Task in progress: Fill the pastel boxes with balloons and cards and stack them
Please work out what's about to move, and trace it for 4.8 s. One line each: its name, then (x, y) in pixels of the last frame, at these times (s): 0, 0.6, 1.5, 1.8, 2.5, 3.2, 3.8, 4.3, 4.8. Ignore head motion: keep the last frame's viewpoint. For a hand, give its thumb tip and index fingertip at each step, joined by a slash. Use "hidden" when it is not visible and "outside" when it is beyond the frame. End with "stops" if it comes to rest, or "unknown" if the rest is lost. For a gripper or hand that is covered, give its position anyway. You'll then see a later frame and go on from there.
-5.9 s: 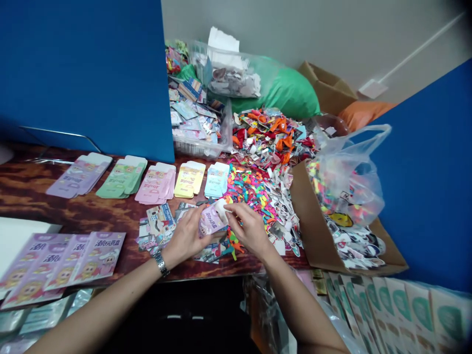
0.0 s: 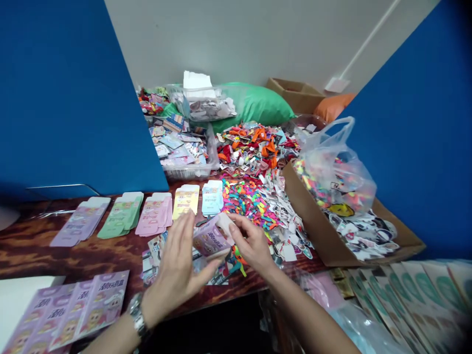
purple cartoon box: (213, 237) (200, 237) (211, 238) (214, 247) (213, 247) (212, 248) (209, 238) (198, 220) (195, 228)
round white badge: hidden hidden (242, 170) (240, 214) hidden hidden hidden hidden hidden
small clear trinket packet: hidden hidden hidden hidden hidden (246, 163) (234, 173) (206, 202) (200, 222)
left hand: (215, 255)/(199, 218) (198, 247)/(191, 224) (205, 247)/(204, 222) (204, 257)/(207, 229) unknown
right hand: (231, 227)/(224, 217) (239, 167)/(237, 165) (245, 166)/(244, 168) (244, 194)/(247, 190) (259, 166)/(256, 165) (249, 165)/(249, 165) (236, 169)/(241, 173) (212, 203)/(213, 206) (205, 226)/(207, 233)

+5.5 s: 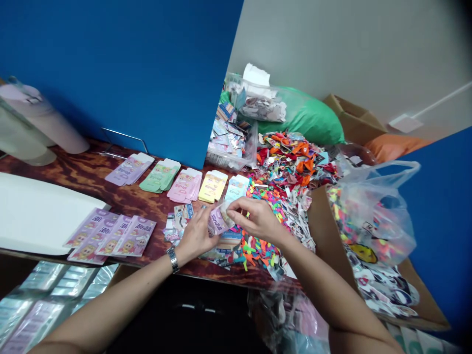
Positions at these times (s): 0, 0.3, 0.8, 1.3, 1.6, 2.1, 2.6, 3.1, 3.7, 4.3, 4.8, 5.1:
right hand: (230, 211)/(228, 214) (227, 212)/(224, 207) (230, 219)/(221, 213) (233, 208)/(230, 196) (234, 205)/(230, 206) (232, 217)/(226, 208) (235, 212)/(232, 211) (224, 218)/(218, 213) (217, 225)/(212, 205) (227, 228)/(221, 220) (226, 223)/(221, 217) (225, 221)/(220, 216)

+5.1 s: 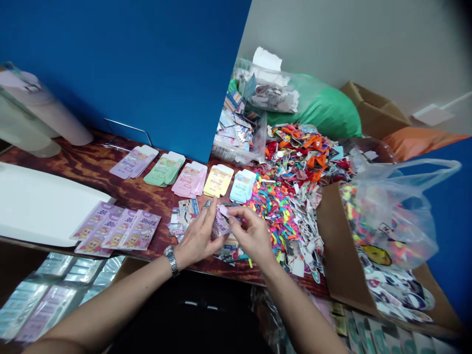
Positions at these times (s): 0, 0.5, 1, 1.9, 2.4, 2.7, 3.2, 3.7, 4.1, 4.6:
purple cartoon box: (221, 221) (220, 220) (215, 221) (165, 232) (147, 240) stops
purple cartoon box: (133, 161) (133, 161) (133, 161) (133, 161) (133, 161) (139, 158) (139, 156) (151, 158) (211, 209) (215, 212)
left hand: (223, 233)/(216, 197) (222, 231)/(215, 199) (214, 232)/(212, 201) (164, 242)/(172, 215) (143, 177)/(131, 161) (150, 168)/(128, 153) (147, 166)/(121, 145) (156, 173)/(138, 147) (212, 218)/(204, 187) (212, 220)/(211, 191)
right hand: (231, 219)/(227, 214) (231, 223)/(225, 209) (224, 227)/(224, 205) (179, 237)/(172, 218) (192, 244)/(181, 233) (195, 251)/(183, 240) (193, 254)/(180, 243) (195, 233)/(183, 219) (222, 213)/(218, 198) (231, 217)/(223, 207)

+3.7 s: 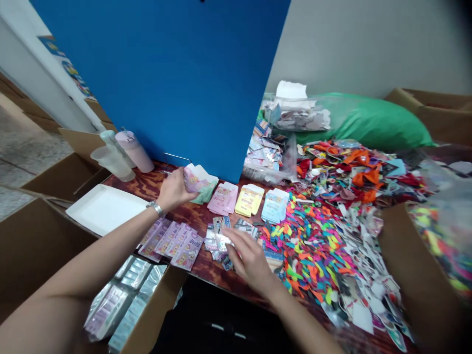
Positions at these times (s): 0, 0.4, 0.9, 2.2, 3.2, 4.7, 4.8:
purple cartoon box: (195, 180) (245, 223) (249, 227) (254, 236) (252, 243) (256, 238) (255, 239)
left hand: (197, 192)/(186, 171) (245, 234)/(238, 203) (245, 236)/(244, 207) (250, 248)/(252, 220) (261, 258)/(247, 208) (255, 250)/(251, 223) (255, 252)/(250, 224)
right hand: (230, 246)/(220, 231) (255, 228)/(251, 214) (264, 233)/(255, 223) (259, 233)/(255, 228) (263, 234)/(257, 224) (319, 240)/(310, 232) (344, 247)/(337, 241)

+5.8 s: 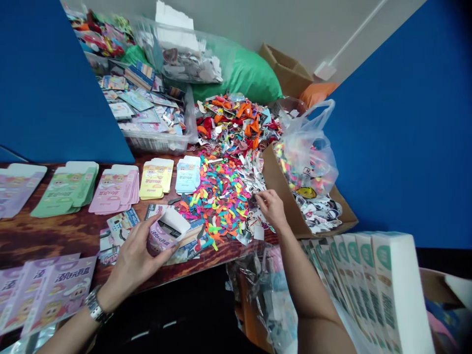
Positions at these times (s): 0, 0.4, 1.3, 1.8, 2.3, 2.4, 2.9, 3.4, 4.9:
purple cartoon box: (167, 230) (174, 234) (182, 223) (181, 219) (185, 217) (183, 217) (181, 217) (181, 217) (159, 227)
small dark trinket packet: (253, 202) (235, 191) (188, 218) (186, 207) hidden hidden hidden hidden hidden
left hand: (174, 242)/(161, 214) (178, 245)/(166, 216) (183, 232)/(177, 205) (180, 227)/(173, 200) (184, 226)/(177, 199) (183, 226)/(177, 198) (182, 227)/(173, 199) (179, 226)/(170, 199) (173, 241)/(153, 211)
right hand: (257, 196)/(255, 196) (234, 193)/(233, 189) (192, 219)/(191, 218) (191, 212)/(183, 207) (224, 159)/(223, 158) (223, 160)/(223, 159) (217, 156)/(216, 155) (215, 157)/(213, 158) (181, 229)/(169, 226)

